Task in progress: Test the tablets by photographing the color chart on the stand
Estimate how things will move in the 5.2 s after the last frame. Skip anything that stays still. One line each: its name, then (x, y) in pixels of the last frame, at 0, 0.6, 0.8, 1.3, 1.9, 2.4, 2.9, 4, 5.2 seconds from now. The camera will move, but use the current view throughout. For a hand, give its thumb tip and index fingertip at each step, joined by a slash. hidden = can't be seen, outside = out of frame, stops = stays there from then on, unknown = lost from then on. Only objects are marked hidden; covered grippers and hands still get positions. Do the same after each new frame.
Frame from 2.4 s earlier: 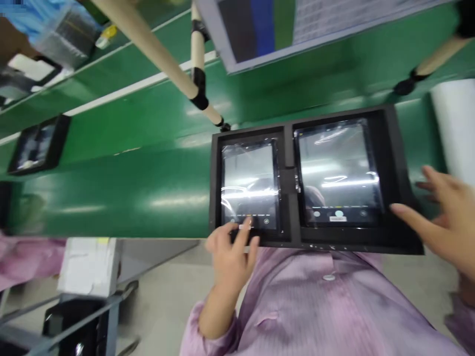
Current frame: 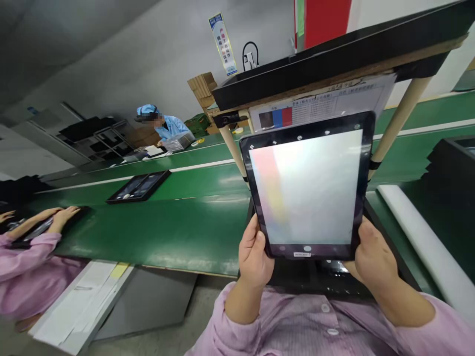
black tablet in clear film: (308, 188) (322, 197) (323, 196) (321, 197) (304, 219) (308, 227) (273, 237) (258, 241) (258, 241)
black tablet in clear film: (338, 267) (338, 267) (338, 267) (338, 267) (338, 267) (338, 267) (338, 267) (326, 201) (318, 195)
left hand: (258, 233)/(259, 212) (323, 258)/(263, 228) (322, 257)/(264, 231) (325, 260)/(264, 231) (266, 235)/(262, 219) (268, 241)/(268, 226) (252, 232)/(252, 227) (321, 262)/(267, 214) (319, 255)/(262, 229)
right hand: (356, 217)/(327, 206) (365, 224)/(326, 220) (362, 223)/(326, 212) (363, 224)/(323, 215) (363, 235)/(363, 187) (351, 218)/(352, 175) (352, 241)/(363, 247) (372, 233)/(363, 192) (378, 216)/(321, 204)

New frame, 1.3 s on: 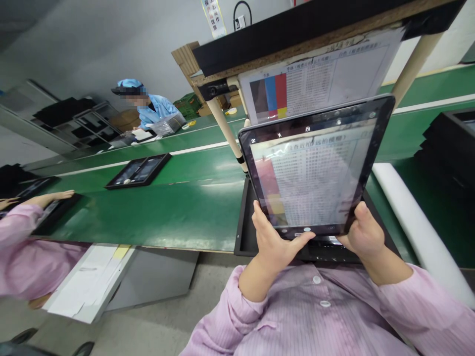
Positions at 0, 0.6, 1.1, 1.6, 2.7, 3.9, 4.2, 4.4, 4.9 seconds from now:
black tablet in clear film: (314, 172) (294, 194) (299, 202) (267, 216) stops
black tablet in clear film: (334, 241) (334, 241) (334, 241) (334, 241) (318, 175) (311, 170) (309, 173) (296, 192) (312, 208)
left hand: (314, 231)/(254, 205) (257, 209)/(254, 195) (260, 216)/(260, 202) (245, 210)/(246, 206) (310, 232)/(258, 190) (309, 226)/(252, 202) (296, 226)/(252, 197) (252, 209)/(251, 190) (271, 205)/(267, 193)
right hand: (352, 195)/(315, 190) (351, 203)/(356, 155) (341, 188)/(345, 145) (342, 216)/(351, 221) (361, 201)/(355, 165) (368, 184)/(312, 177) (372, 187)/(316, 180) (366, 193)/(322, 177) (372, 185)/(373, 145)

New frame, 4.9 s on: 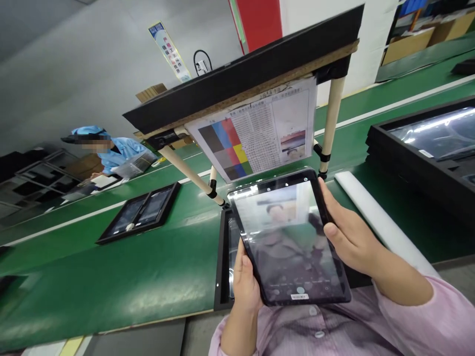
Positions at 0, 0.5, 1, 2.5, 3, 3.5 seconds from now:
black tablet in clear film: (288, 239) (316, 234) stops
black foam tray with tape: (139, 213) (139, 213) (139, 213) (163, 200) (163, 209) (158, 265)
black tablet in clear film: (125, 217) (125, 217) (125, 217) (149, 206) (149, 210) (139, 262)
black tablet in clear film: (153, 208) (153, 208) (153, 208) (179, 196) (179, 210) (187, 260)
left hand: (242, 251)/(240, 232) (282, 226)/(283, 220) (247, 252)/(254, 243) (192, 216)/(185, 211) (170, 235)/(168, 239) (195, 294)/(191, 304)
right hand: (325, 220)/(317, 177) (330, 213)/(318, 200) (314, 233)/(305, 227) unknown

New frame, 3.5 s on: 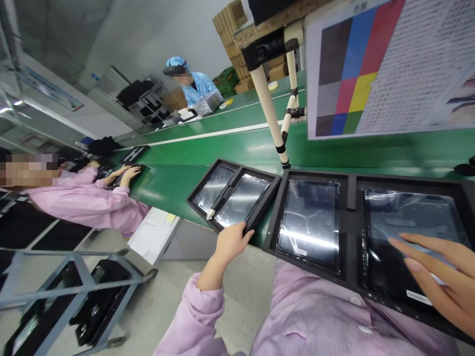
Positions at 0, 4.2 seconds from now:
black foam tray with tape: (233, 198) (375, 233)
black tablet in clear film: (215, 188) (313, 219)
black tablet in clear film: (243, 201) (433, 242)
left hand: (249, 230)/(244, 235) (394, 292)/(401, 278)
right hand: (412, 266)/(390, 240) outside

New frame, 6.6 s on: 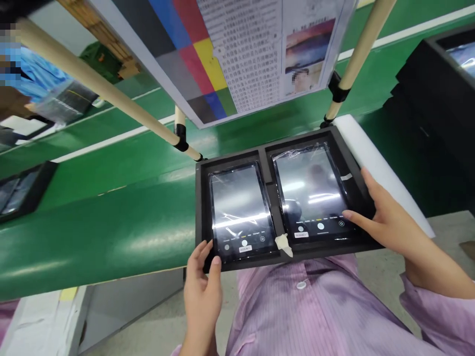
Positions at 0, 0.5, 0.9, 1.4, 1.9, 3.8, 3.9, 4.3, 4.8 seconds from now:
black tablet in clear film: (239, 211) (238, 212) (242, 186) (264, 159) (269, 155) (233, 214) stops
black tablet in clear film: (312, 192) (312, 192) (312, 192) (312, 192) (312, 192) (312, 192) (312, 192) (318, 199) (332, 205)
left hand: (211, 255)/(204, 244) (204, 236)/(210, 217) (171, 276)/(179, 230) (243, 269)/(171, 220) (272, 244)/(175, 221) (196, 221)/(200, 205) (200, 220)/(202, 204) (193, 235)/(195, 215) (234, 251)/(246, 226)
right hand: (342, 206)/(356, 170) (332, 197)/(336, 167) (305, 232)/(298, 173) (343, 205)/(286, 210) (334, 196)/(275, 198) (330, 210)/(338, 201) (330, 210)/(338, 201) (345, 191)/(343, 187) (358, 205)/(362, 154)

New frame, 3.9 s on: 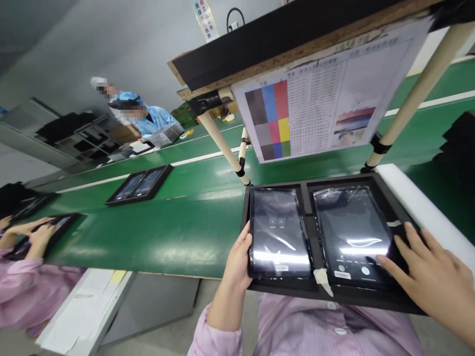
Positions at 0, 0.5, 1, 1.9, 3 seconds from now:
black tablet in clear film: (353, 235) (363, 236) (379, 243) (319, 196) (323, 227)
left hand: (255, 230)/(253, 220) (249, 241)/(249, 227) (289, 259)/(295, 244) (315, 258)/(254, 227) (269, 246)/(269, 224)
right hand: (377, 252)/(386, 247) (393, 231)/(391, 230) (407, 244)/(410, 201) (401, 219)/(328, 205) (445, 248)/(388, 173)

